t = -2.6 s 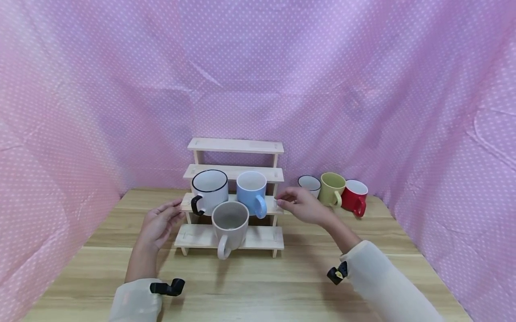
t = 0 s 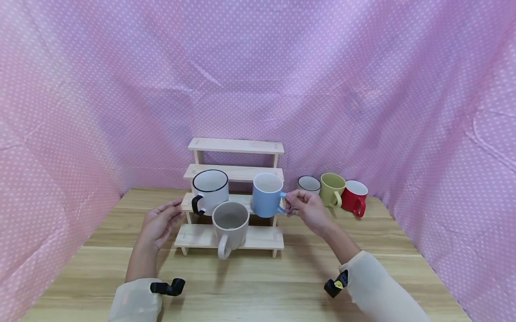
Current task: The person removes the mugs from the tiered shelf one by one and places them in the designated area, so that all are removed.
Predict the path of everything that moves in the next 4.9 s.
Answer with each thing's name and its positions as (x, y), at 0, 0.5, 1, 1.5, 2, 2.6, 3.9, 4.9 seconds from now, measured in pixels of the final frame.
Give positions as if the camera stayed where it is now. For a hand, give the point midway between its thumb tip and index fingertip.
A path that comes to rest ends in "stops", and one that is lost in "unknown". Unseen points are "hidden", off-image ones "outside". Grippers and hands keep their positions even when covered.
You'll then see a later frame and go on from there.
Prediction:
light blue mug: (268, 195) (289, 196) (321, 197) (345, 203) (360, 213) (367, 220) (368, 221) (371, 222)
right hand: (284, 200) (308, 203) (340, 207) (363, 217) (374, 230) (377, 234) (380, 236) (304, 190)

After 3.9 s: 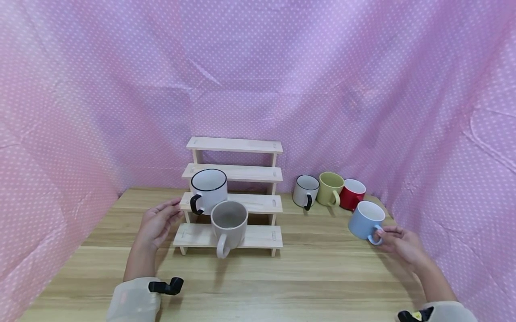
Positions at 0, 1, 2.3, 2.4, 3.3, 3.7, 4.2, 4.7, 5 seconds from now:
large white mug with black rim and handle: (209, 190) (209, 190) (209, 190) (209, 190) (209, 190) (208, 185) (204, 185) (200, 185) (197, 186)
right hand: (379, 235) (302, 189) (210, 202) (204, 204) (187, 214) stops

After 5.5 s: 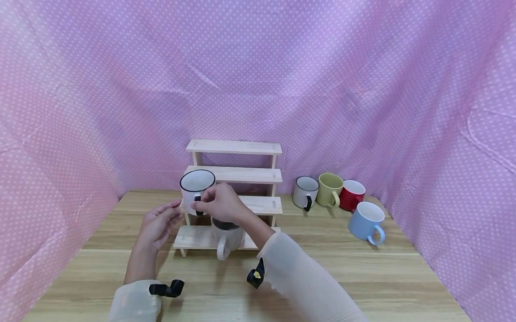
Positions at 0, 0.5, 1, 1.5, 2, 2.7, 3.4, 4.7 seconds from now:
large white mug with black rim and handle: (196, 191) (194, 192) (192, 192) (190, 193) (191, 193) (193, 193) (211, 176) (303, 171)
right hand: (192, 210) (198, 208) (193, 205) (195, 202) (205, 194) (211, 188) (230, 175) (325, 174)

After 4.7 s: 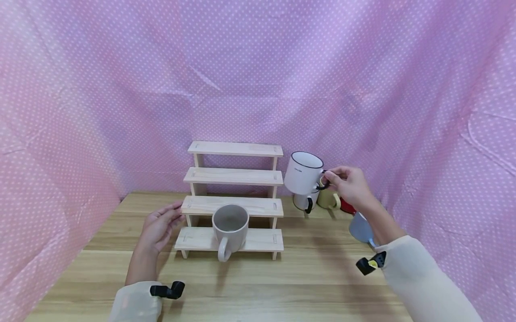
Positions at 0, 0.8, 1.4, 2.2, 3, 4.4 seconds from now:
large white mug with black rim and handle: (303, 173) (335, 197) (335, 215) (333, 222) (340, 222) (339, 219)
right hand: (325, 176) (357, 202) (356, 222) (350, 234) (351, 240) (345, 213)

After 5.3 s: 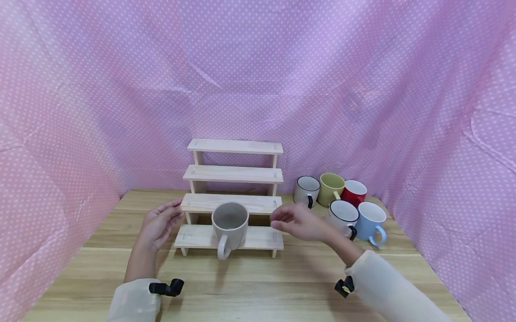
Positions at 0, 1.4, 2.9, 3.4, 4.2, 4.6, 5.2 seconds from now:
beige-gray mug: (230, 226) (230, 226) (230, 223) (231, 224) (246, 220) (262, 212) (295, 203)
right hand: (269, 225) (219, 267) (247, 233) (251, 226) (268, 223) (284, 214) (319, 209)

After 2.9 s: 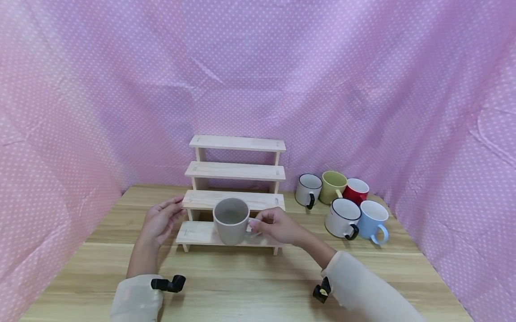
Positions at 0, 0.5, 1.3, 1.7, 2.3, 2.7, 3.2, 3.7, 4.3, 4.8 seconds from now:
beige-gray mug: (231, 221) (233, 221) (248, 217) (264, 210) (298, 201) (312, 203) (316, 210) stops
right hand: (249, 231) (253, 224) (270, 221) (286, 213) (322, 207) (335, 212) (332, 221) (329, 231) (317, 234) (317, 233)

